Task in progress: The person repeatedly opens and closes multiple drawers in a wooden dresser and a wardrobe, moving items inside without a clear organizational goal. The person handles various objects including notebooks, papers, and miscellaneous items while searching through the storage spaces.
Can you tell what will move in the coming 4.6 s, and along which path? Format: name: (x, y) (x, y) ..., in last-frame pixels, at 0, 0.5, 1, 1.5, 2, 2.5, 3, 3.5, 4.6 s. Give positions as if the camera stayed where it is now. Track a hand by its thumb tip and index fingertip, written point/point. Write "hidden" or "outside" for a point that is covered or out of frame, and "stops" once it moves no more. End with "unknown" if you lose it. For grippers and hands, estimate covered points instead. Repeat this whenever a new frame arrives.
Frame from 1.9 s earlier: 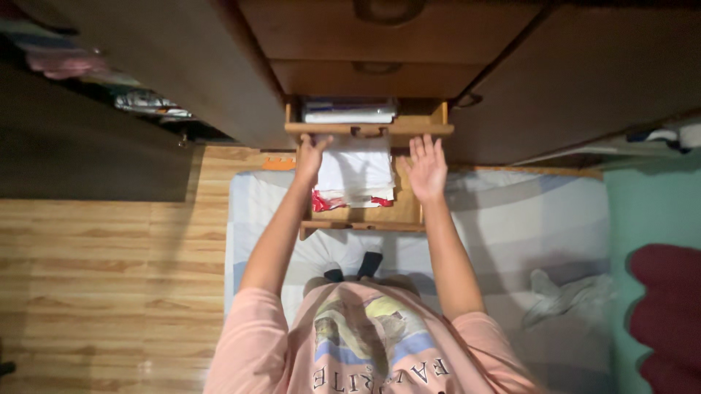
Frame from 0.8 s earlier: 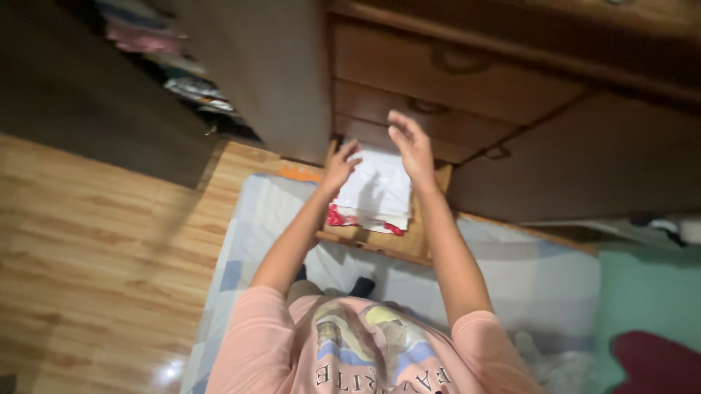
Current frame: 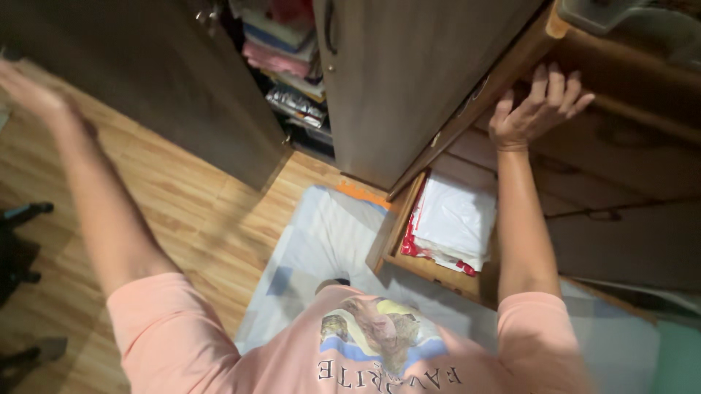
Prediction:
wooden drawer with white and red bags: (444, 230) (444, 230) (444, 230) (444, 230) (444, 230) (444, 230) (444, 230) (452, 242) (484, 208)
grey wood-grain wardrobe door: (148, 88) (139, 78) (245, 79) (252, 53) (250, 65) stops
left hand: (1, 64)/outside (34, 88)/(30, 87) (221, 80)/(228, 65) (296, 38)/(284, 23) (332, 116)/(317, 95) (377, 271)/(375, 273) (375, 260)/(385, 264) (388, 251)/(393, 253) (442, 184)/(446, 190)
right hand: (508, 94)/(540, 68) (506, 100)/(536, 77) (501, 99)/(530, 77) (500, 103)/(529, 82) (486, 123)/(513, 99) (453, 317)/(452, 314) (478, 316)/(458, 310) (492, 311)/(467, 302) (542, 245)/(528, 238)

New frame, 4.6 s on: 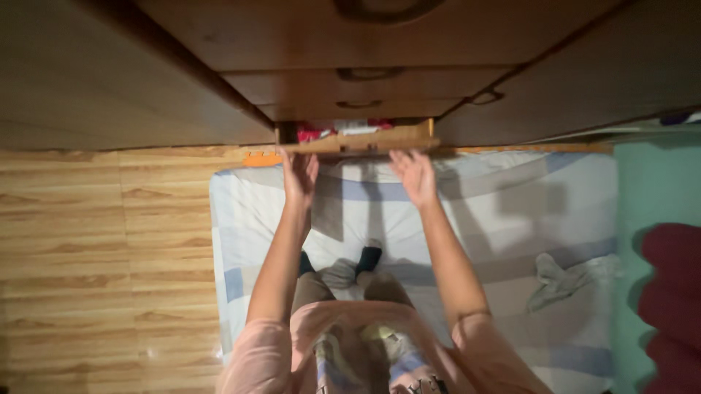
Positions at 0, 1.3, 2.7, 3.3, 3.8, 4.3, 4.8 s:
wooden drawer with white and red bags: (357, 138) hidden (349, 91) (349, 91) (349, 91) (349, 91) hidden
small wooden cabinet door: hidden (320, 179) (385, 110) (338, 101) (338, 101) (338, 101) hidden
left hand: (279, 155)/(301, 148) (313, 180)/(312, 169) (363, 107)/(360, 101) (320, 215)/(317, 206) (197, 267)/(197, 252) outside outside
right hand: (421, 156)/(406, 154) (333, 240)/(324, 244) (427, 100)/(432, 94) (375, 198)/(363, 199) (281, 219)/(277, 217) (23, 226)/(14, 222) outside

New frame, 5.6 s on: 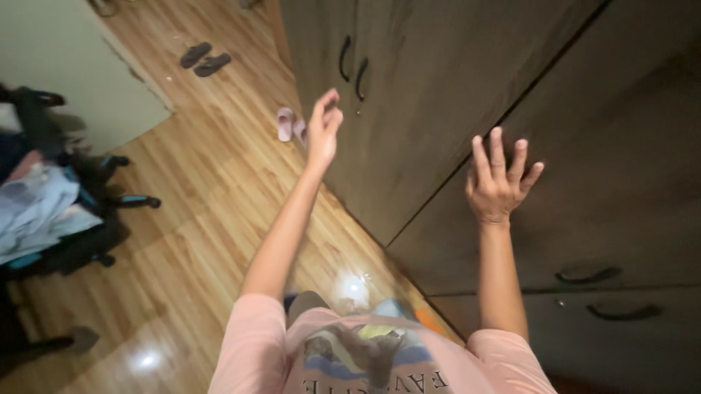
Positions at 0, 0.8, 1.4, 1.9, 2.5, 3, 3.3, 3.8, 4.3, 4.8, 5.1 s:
grey wood-grain wardrobe door: (570, 208) (570, 208) (570, 208) (570, 208) (570, 208) (570, 208) (570, 208) (570, 208) (570, 208) (570, 208) (646, 307)
grey wood-grain wardrobe door: (320, 66) (349, 67) (273, 63) (245, 42) (234, 33) (306, 111) stops
grey wood-grain wardrobe door: (438, 98) (438, 98) (460, 150) (464, 154) (459, 157) (453, 174) (487, 220) (520, 279) (565, 318) (680, 364) outside
left hand: (340, 114)/(332, 94) (365, 114)/(360, 97) (268, 115)/(259, 96) (219, 79)/(209, 70) (211, 69)/(212, 57) (226, 82)/(210, 63) (323, 148)/(326, 134) (475, 316)/(498, 291) (508, 333)/(532, 301) (517, 341)/(548, 315) (526, 359)/(541, 348)
right hand: (482, 156)/(482, 137) (403, 143)/(421, 125) (399, 146)/(420, 134) (399, 151)/(419, 135) (399, 153)/(419, 137) (383, 205)/(399, 192) (397, 254)/(423, 247) (442, 300)/(478, 292) (458, 328)/(484, 304) (621, 319)/(665, 328) (622, 307)/(661, 310)

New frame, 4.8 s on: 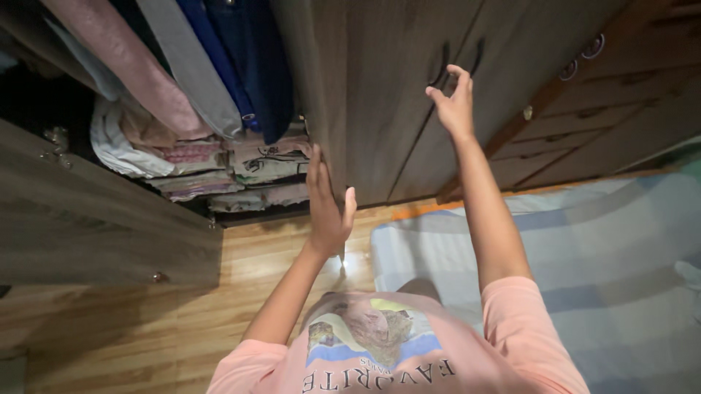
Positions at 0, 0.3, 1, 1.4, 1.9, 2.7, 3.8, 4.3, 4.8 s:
grey wood-grain wardrobe door: (400, 88) (401, 81) (372, 75) (349, 101) (282, 146) (263, 137) (260, 198) stops
grey wood-grain wardrobe door: (504, 77) (504, 77) (504, 77) (504, 77) (504, 77) (446, 72) (467, 84) (483, 88) (454, 96)
grey wood-grain wardrobe door: (323, 115) (341, 92) stops
left hand: (350, 189)/(320, 158) (367, 191)/(351, 179) (448, 118)/(407, 79) (379, 97)/(340, 60) (282, 151)/(243, 121) (274, 180)/(240, 163) (531, 111)/(521, 71) (541, 112)/(548, 72) (522, 135)/(512, 96)
right hand: (427, 91)/(448, 67) (429, 82)/(446, 58) (403, 155)/(410, 117) (356, 188)/(365, 184) (380, 128)/(383, 103) (388, 102)/(400, 86) (474, 152)/(484, 116) (495, 146)/(494, 123) (493, 169)/(498, 137)

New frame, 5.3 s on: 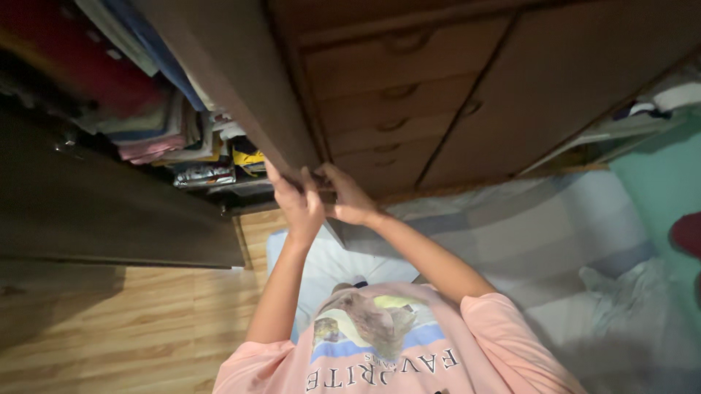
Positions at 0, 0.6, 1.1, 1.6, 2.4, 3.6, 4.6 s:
large brown cabinet door: (542, 98) (542, 98) (542, 98) (542, 98) (542, 98) (542, 98) (575, 95)
grey wood-grain wardrobe door: (263, 109) (331, 116) (405, 93) (323, 129) (246, 38) (451, 150) (451, 150)
left hand: (303, 173)/(265, 154) (333, 179)/(294, 177) (379, 128)/(348, 129) (317, 170)/(282, 170) (163, 73)/(135, 68) (358, 260)/(357, 244) (451, 110)/(458, 108)
right hand: (312, 211)/(315, 179) (399, 197)/(390, 168) (479, 76)/(473, 62) (441, 8)/outside (456, 26)/(465, 11) (516, 35)/(548, 3) (528, 31)/(552, 7)

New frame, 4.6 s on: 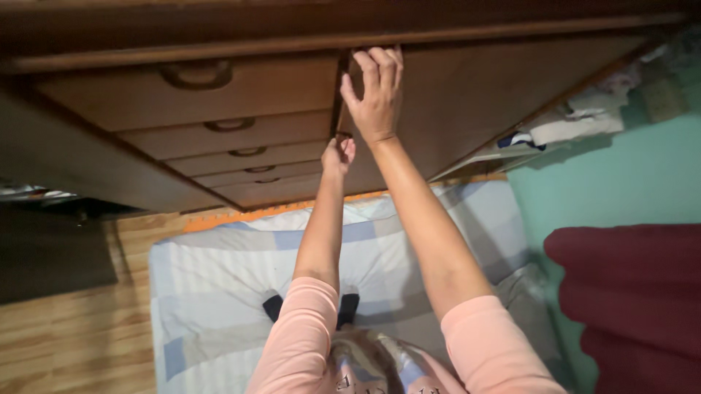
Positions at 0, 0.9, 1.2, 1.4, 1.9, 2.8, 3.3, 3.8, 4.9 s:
small wooden cabinet door: (272, 193) (272, 193) (272, 193) (272, 193) (272, 193) (272, 193) (272, 193) (315, 167) (290, 196)
large brown cabinet door: (460, 115) (523, 151) (555, 230) (560, 256) (616, 292) (628, 273) (538, 198) stops
left hand: (333, 134)/(341, 132) (389, 228)/(399, 232) (381, 276)/(384, 274) (377, 287)/(380, 285) (392, 295)/(395, 294) (382, 283)/(385, 281) (302, 222)/(305, 223) (295, 164)/(294, 163) (296, 192)/(286, 190)
right hand: (346, 75)/(358, 54) (434, 208)/(452, 212) (533, 320)/(546, 328) (601, 363)/(602, 369) outside outside (380, 205)/(386, 192) (340, 157)/(357, 147) (321, 242)/(328, 232)

